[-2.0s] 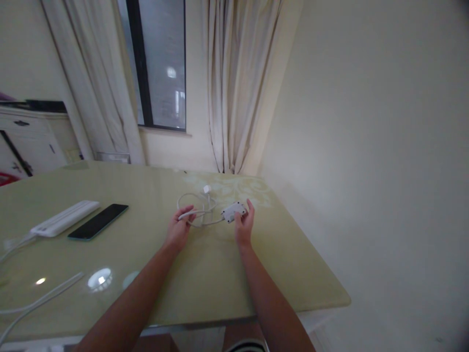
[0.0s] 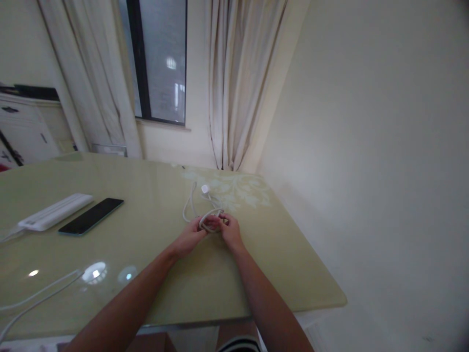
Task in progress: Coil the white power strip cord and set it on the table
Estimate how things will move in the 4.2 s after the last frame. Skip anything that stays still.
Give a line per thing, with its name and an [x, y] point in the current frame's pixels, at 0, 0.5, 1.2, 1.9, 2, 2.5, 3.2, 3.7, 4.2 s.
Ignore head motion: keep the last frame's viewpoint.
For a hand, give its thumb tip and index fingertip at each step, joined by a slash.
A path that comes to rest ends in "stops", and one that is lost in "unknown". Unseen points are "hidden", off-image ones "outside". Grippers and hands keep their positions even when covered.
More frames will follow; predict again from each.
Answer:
small white power strip with cord: [207, 213] [211, 216] [203, 209] [198, 209] [197, 207] [193, 206] [191, 208] [195, 205] [194, 203]
left hand: [216, 230]/[218, 222] [210, 223]/[202, 199] [196, 216]/[201, 208] [202, 211]/[203, 210] [195, 206]/[196, 206] [173, 202]/[180, 195] [198, 210]/[199, 203] [178, 199]/[186, 196] [175, 196]/[179, 197]
right hand: [215, 218]/[216, 217] [226, 212]/[226, 214] [224, 211]/[227, 212] [201, 225]/[200, 230] [199, 231]/[198, 233] [222, 228]/[214, 229] [195, 238]/[202, 220] [220, 226]/[214, 226] [235, 223]/[227, 222]

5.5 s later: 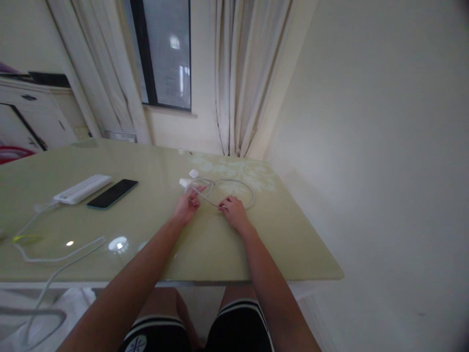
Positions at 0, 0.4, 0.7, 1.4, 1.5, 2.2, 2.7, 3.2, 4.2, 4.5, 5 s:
small white power strip with cord: [208, 190] [213, 189] [213, 189] [219, 181] [221, 182] [225, 193] [227, 198] stops
left hand: [195, 186]/[199, 186] [207, 191]/[208, 195] [204, 187]/[205, 196] [161, 181]/[170, 190] [163, 181]/[168, 189] [212, 217]/[220, 219] [217, 208]/[222, 209] [203, 190]/[198, 190] [197, 182]/[196, 185] [192, 181]/[192, 185] [192, 189]/[197, 179]
right hand: [219, 207]/[218, 208] [205, 212]/[206, 207] [213, 204]/[210, 209] [254, 188]/[254, 200] [256, 187]/[259, 201] [237, 192]/[231, 192] [227, 194]/[226, 189] [226, 198]/[223, 191] [232, 194]/[231, 186] [233, 193]/[232, 185] [227, 202]/[229, 188]

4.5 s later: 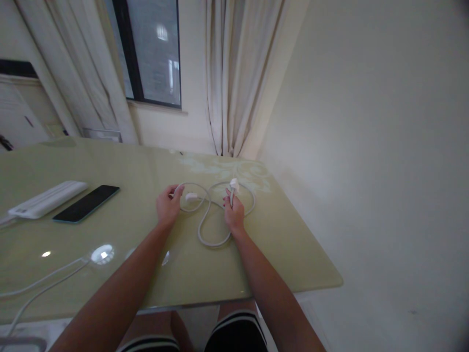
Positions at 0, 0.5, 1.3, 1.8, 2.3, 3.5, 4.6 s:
small white power strip with cord: [218, 203] [218, 204] [215, 201] [219, 199] [218, 199] [218, 193] [212, 194]
left hand: [182, 186]/[182, 189] [182, 195]/[187, 184] [172, 193]/[178, 187] [187, 185]/[205, 194] [182, 182]/[202, 192] [206, 195]/[213, 197] [214, 199]/[209, 214]
right hand: [227, 197]/[226, 188] [220, 207]/[223, 191] [230, 199]/[230, 186] [233, 196]/[232, 186] [231, 196]/[231, 187] [223, 199]/[225, 186] [216, 204]/[208, 194]

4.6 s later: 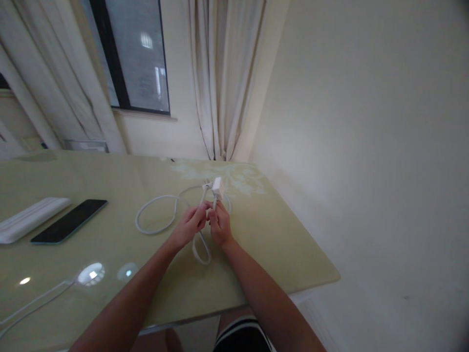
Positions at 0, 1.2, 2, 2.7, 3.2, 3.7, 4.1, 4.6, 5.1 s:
small white power strip with cord: [205, 200] [202, 201] [196, 204] [191, 208] [192, 209] [204, 205] [216, 200] [233, 202] [261, 205]
left hand: [207, 205]/[203, 221] [192, 197]/[197, 197] [183, 191]/[200, 192] [174, 190]/[190, 191] [181, 194]/[195, 199] [199, 204]/[218, 207] [229, 237]/[232, 212] [198, 211]/[204, 212] [174, 193]/[169, 193]
right hand: [210, 210]/[201, 201] [192, 221]/[190, 214] [190, 223]/[189, 218] [187, 230]/[186, 220] [184, 230]/[186, 236] unknown

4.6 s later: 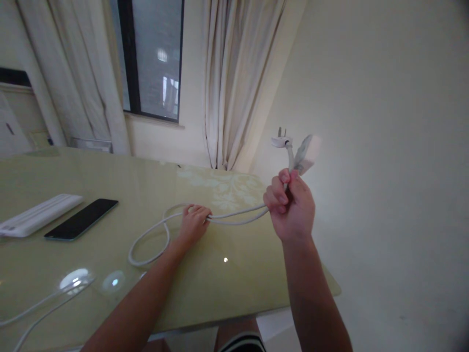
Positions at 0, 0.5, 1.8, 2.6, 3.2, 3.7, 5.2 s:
small white power strip with cord: [245, 210] [271, 215] [206, 188] [208, 222] [211, 230] [209, 221] [253, 208]
left hand: [206, 218]/[211, 219] [184, 198]/[179, 197] [205, 204]/[202, 198] [200, 209]/[194, 220] [195, 212]/[198, 215] [196, 198]/[191, 209] [207, 224]/[209, 216]
right hand: [292, 168]/[286, 184] [335, 190]/[329, 212] [218, 175]/[217, 193] [204, 206]/[200, 184] [206, 202]/[210, 202] [205, 191]/[209, 197] [187, 228]/[185, 216]

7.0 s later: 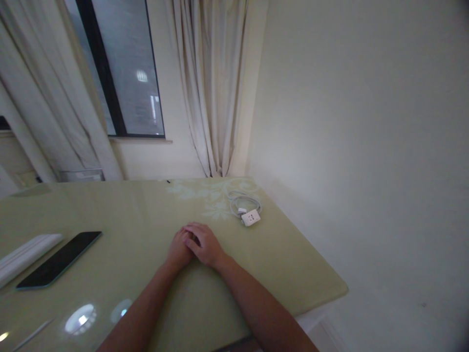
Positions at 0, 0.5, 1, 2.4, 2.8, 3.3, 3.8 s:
small white power strip with cord: [248, 212] [245, 211] [237, 214] [207, 217] [204, 217] [201, 203] [194, 202]
left hand: [196, 238]/[201, 232] [199, 227]/[195, 243] [202, 229]/[198, 242] [198, 204]/[202, 206] [197, 206]/[199, 205] [178, 185]/[176, 186] [149, 183]/[140, 183]
right hand: [185, 240]/[184, 228] [249, 194]/[252, 192] [234, 196]/[238, 196] [205, 197]/[200, 191] [207, 197]/[194, 193] [221, 178]/[213, 179] [219, 189]/[216, 185]

